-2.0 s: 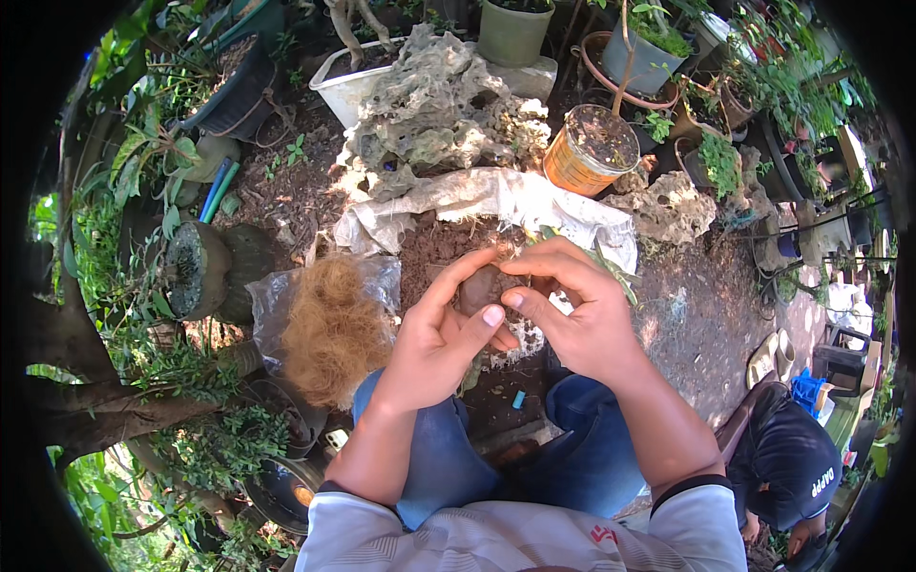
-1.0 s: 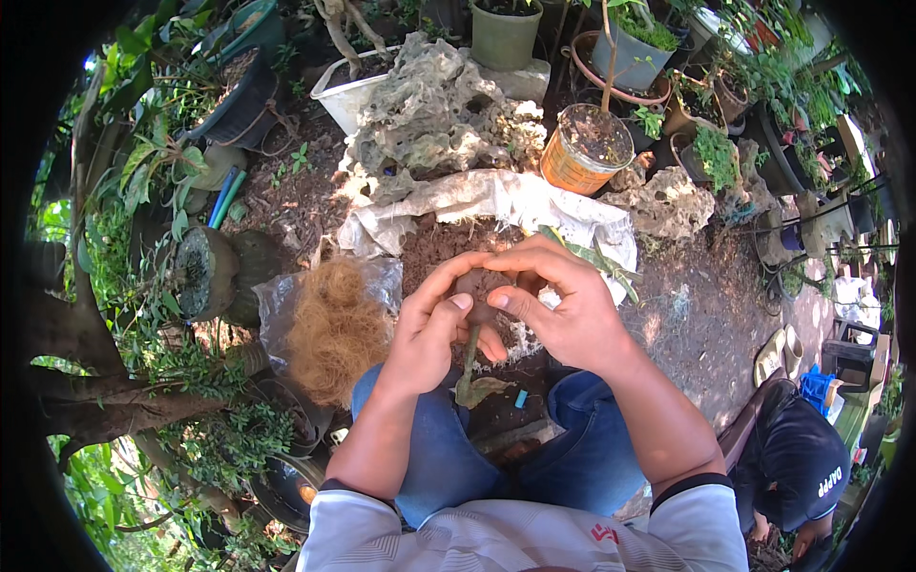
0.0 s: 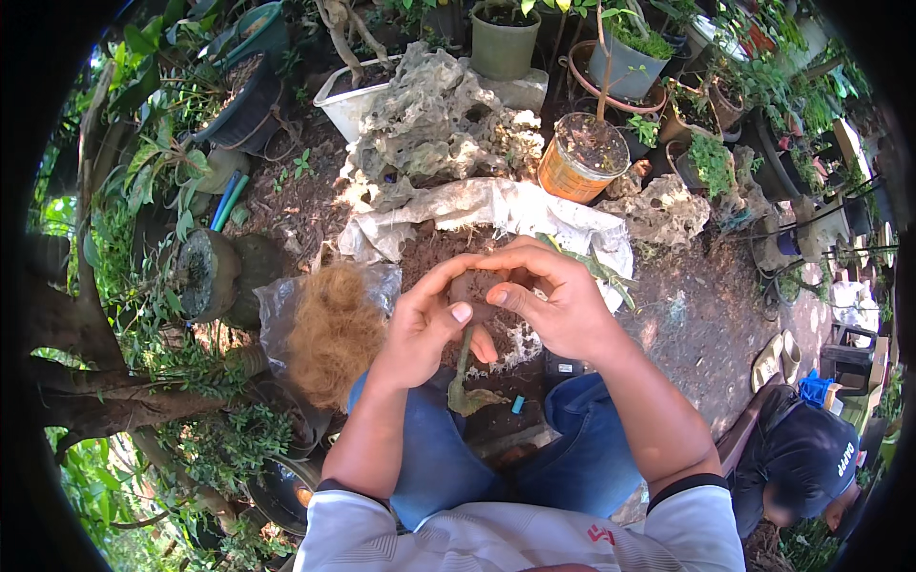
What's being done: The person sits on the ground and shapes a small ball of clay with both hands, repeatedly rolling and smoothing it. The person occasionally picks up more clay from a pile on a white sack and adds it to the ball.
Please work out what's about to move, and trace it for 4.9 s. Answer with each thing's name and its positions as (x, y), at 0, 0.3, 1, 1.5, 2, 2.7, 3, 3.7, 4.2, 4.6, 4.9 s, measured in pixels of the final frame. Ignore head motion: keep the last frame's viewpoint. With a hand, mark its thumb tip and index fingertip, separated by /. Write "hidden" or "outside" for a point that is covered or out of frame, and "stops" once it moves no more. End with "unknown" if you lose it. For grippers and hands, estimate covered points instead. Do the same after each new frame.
brown clay ball with green plant cutting: (478, 293) (471, 292) (515, 277) (512, 278) (488, 269) (481, 268) (481, 270) (486, 275) (498, 288) (500, 295) (502, 301)
left hand: (471, 306)/(478, 261) (468, 304)/(477, 259) (508, 279)/(525, 243) (501, 282)/(522, 239) (482, 272)/(502, 232) (471, 265)/(494, 234) (476, 262)/(499, 239) (489, 284)/(504, 243) (505, 298)/(517, 256) (509, 302)/(520, 263) (511, 315)/(522, 266)
right hand: (490, 294)/(482, 270) (495, 295)/(489, 270) (533, 286)/(530, 257) (529, 283)/(524, 252) (515, 271)/(508, 244) (508, 280)/(502, 252) (509, 282)/(503, 254) (514, 295)/(515, 265) (523, 312)/(522, 279) (525, 319)/(527, 287) (528, 328)/(527, 294)

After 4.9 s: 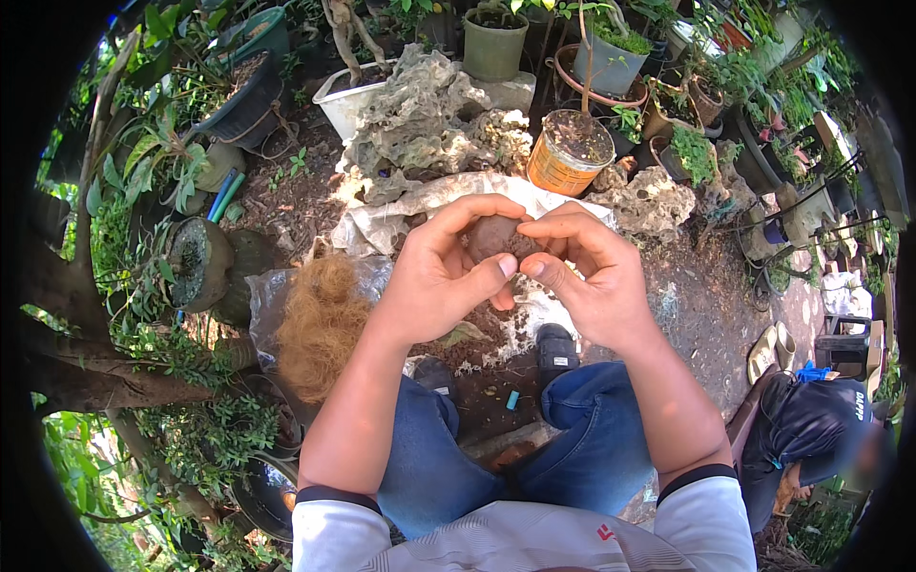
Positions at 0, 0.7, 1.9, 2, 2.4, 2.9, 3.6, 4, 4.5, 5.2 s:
brown clay ball with green plant cutting: (498, 242) (485, 224) (452, 221) (457, 222) (455, 214) (448, 213) (450, 213) (456, 214) (459, 217) (462, 209)
left hand: (507, 256)/(517, 209) (483, 233)/(498, 195) (444, 221)/(467, 190) (446, 219)/(471, 189) (461, 214)/(470, 190) (452, 209)/(460, 188) (460, 216)/(464, 189) (467, 223)/(467, 184) (472, 230)/(470, 186) (449, 201)/(464, 178)
right hand: (525, 267)/(522, 235) (504, 245)/(501, 214) (478, 234)/(471, 205) (484, 234)/(477, 206) (481, 230)/(473, 204) (470, 231)/(460, 204) (474, 229)/(466, 201) (477, 222)/(469, 199) (481, 219)/(469, 199) (467, 242)/(480, 172)

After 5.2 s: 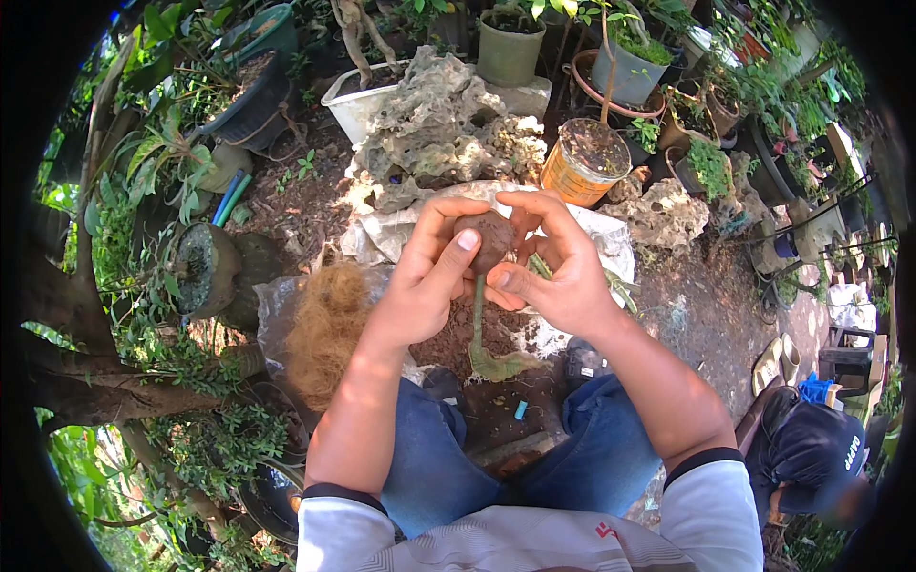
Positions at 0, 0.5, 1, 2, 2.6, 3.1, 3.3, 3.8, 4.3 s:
brown clay ball with green plant cutting: (484, 239) (492, 232) (486, 254) (490, 264) (495, 266) (493, 270) (498, 273) (506, 278) (510, 283)
left hand: (471, 232)/(486, 205) (484, 229)/(486, 193) (463, 227)/(473, 218) (470, 260)/(469, 247) (477, 258)/(475, 254) (468, 265)/(475, 250) (476, 263)/(481, 250) (485, 276)/(490, 261) (496, 282)/(502, 260)
right hand: (489, 276)/(503, 200) (494, 251)/(479, 228) (509, 240)/(470, 229) (501, 270)/(468, 231) (514, 250)/(472, 223) (513, 248)/(462, 235) (511, 251)/(463, 244) (504, 260)/(470, 252) (506, 263)/(472, 253)

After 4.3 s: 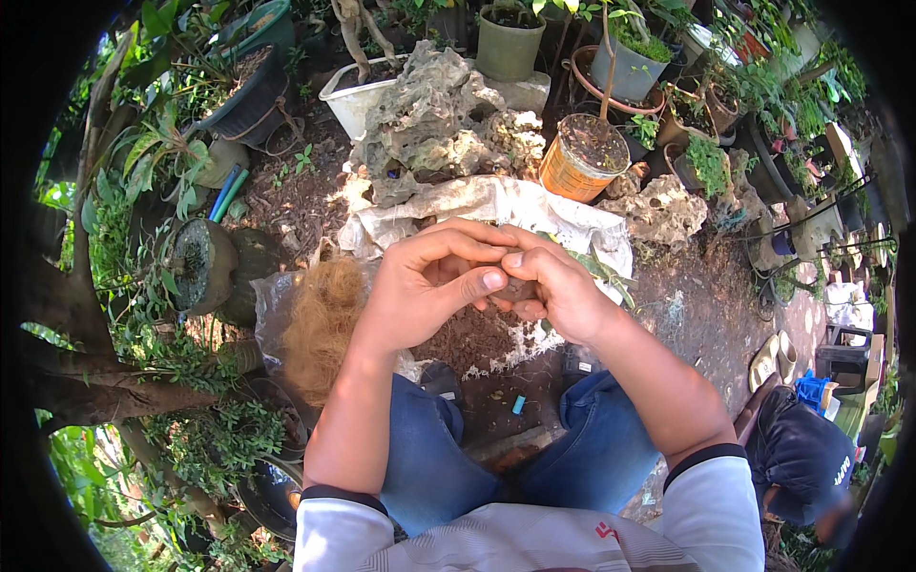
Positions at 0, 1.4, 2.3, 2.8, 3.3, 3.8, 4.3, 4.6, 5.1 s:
left hand: (497, 277)/(502, 255) (488, 279)/(491, 260) (495, 287)/(495, 268) (505, 296)/(509, 255) (513, 317)/(513, 254) (517, 318)/(512, 254) (504, 294)/(508, 241) stops
right hand: (506, 258)/(472, 248) (486, 308)/(472, 255) (483, 321)/(473, 261) (518, 270)/(470, 237) (518, 276)/(471, 245) (504, 291)/(473, 265) (499, 273)/(481, 274) (513, 262)/(486, 272) (525, 245)/(472, 255)

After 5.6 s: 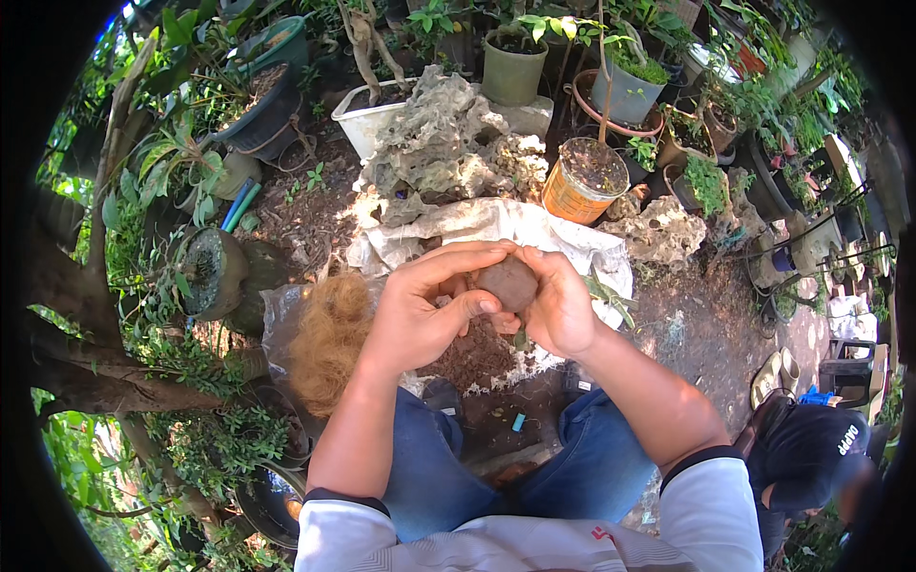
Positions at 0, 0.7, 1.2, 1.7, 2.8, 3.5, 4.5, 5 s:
left hand: (496, 302)/(501, 255) (493, 294)/(501, 254) (486, 279)/(497, 245) (484, 272)/(500, 242) (471, 272)/(492, 242) (475, 267)/(493, 237) (492, 268)/(502, 249) (489, 276)/(505, 253)
right hand: (523, 255)/(477, 259) (515, 258)/(476, 264) (527, 237)/(482, 280) (530, 234)/(479, 285) (536, 234)/(464, 282) (513, 250)/(463, 275) (508, 253)/(477, 308) (507, 257)/(474, 312)

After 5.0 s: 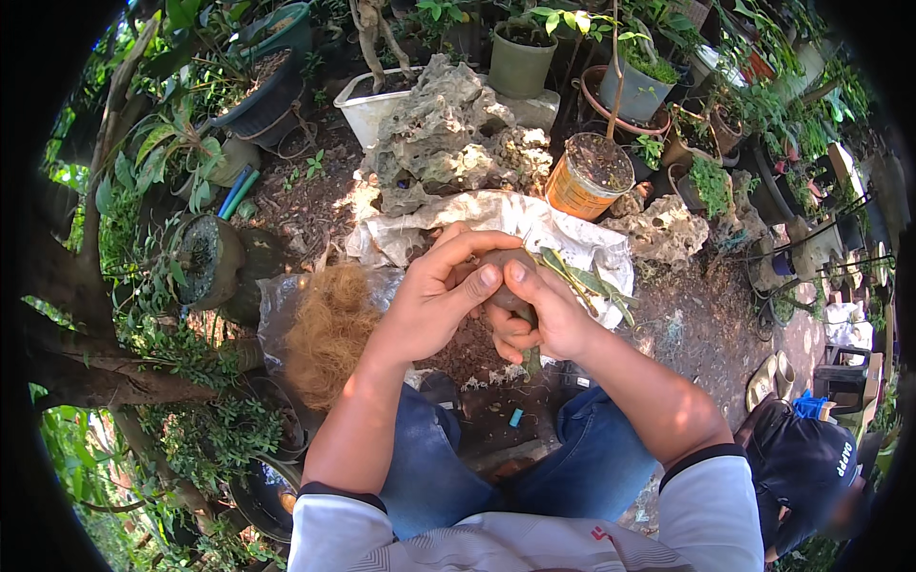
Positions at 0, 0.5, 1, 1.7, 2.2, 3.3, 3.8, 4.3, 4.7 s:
brown clay ball with green plant cutting: (510, 280) (517, 286) (519, 292) (514, 276) (513, 273) (509, 270) (505, 268) (499, 263) (500, 262)
left hand: (501, 270)/(516, 247) (509, 281)/(519, 250) (514, 288)/(524, 255) (504, 273)/(513, 243) (504, 269)/(509, 242) (499, 270)/(503, 243) (495, 265)/(501, 239) (488, 259)/(494, 235) (498, 274)/(505, 235)
right hand: (519, 251)/(482, 307) (527, 247)/(485, 294) (525, 259)/(498, 305) (520, 254)/(487, 294) (516, 256)/(482, 287) (509, 270)/(481, 260) (502, 266)/(482, 255) (509, 253)/(484, 248) (528, 230)/(491, 240)

